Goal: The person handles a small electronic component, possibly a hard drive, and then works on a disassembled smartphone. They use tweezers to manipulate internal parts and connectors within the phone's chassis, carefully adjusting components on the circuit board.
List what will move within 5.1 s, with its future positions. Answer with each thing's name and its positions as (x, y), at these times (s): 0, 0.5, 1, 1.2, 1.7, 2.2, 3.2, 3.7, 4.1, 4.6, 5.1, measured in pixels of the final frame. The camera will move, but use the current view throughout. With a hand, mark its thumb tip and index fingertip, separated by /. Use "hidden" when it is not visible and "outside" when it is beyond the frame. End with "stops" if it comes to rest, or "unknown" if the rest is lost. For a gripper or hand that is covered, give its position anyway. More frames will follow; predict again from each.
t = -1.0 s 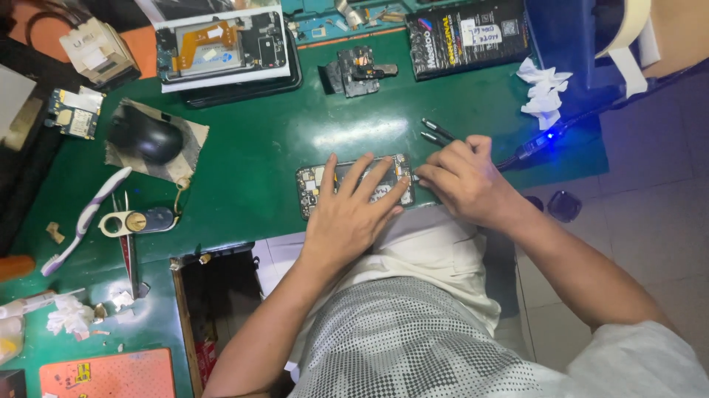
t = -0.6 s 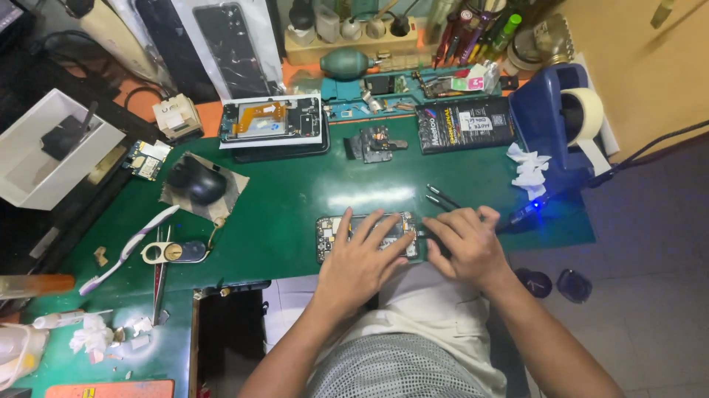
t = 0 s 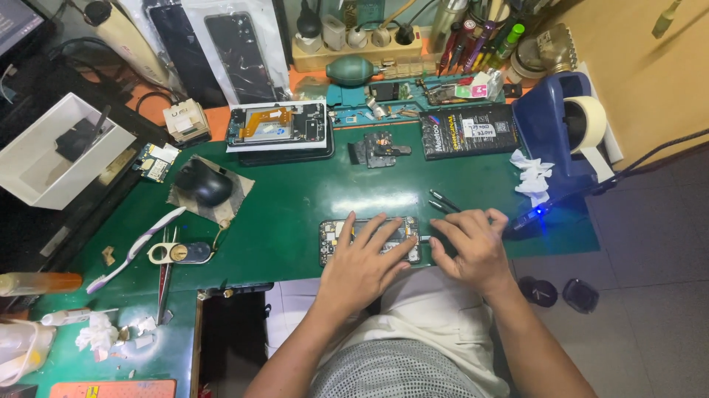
left hand: (410, 266)/(415, 240) (411, 266)/(415, 241) (382, 266)/(378, 244) (351, 272)/(340, 237) (348, 276)/(338, 240) stops
right hand: (429, 239)/(434, 225) (428, 243)/(433, 229) (408, 270)/(404, 247) stops

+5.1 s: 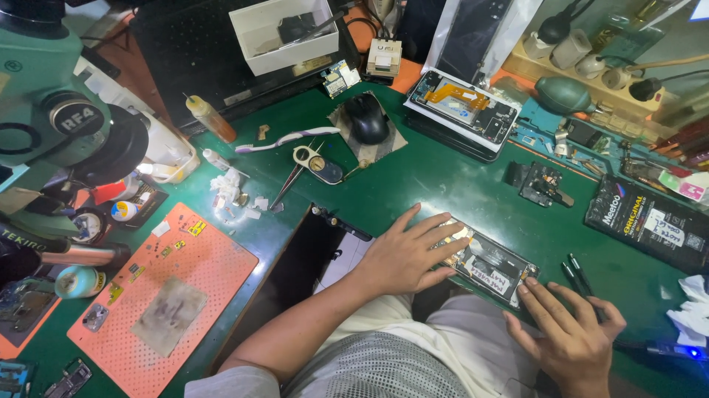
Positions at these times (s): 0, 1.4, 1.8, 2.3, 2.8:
disassembled smartphone: (485, 261) (485, 261) (490, 258) (510, 231) (512, 224)
black charging cable with blue LED: (677, 352) (677, 352) (677, 352) (703, 312) (706, 315)
left hand: (455, 272)/(468, 241) (462, 273)/(476, 240) (471, 272)/(475, 235) (488, 241)/(500, 222) (490, 220)/(495, 198)
right hand: (509, 303)/(521, 288) (521, 307)/(531, 286) (521, 303)/(530, 281) (567, 256)/(565, 244) (540, 253)/(587, 231)

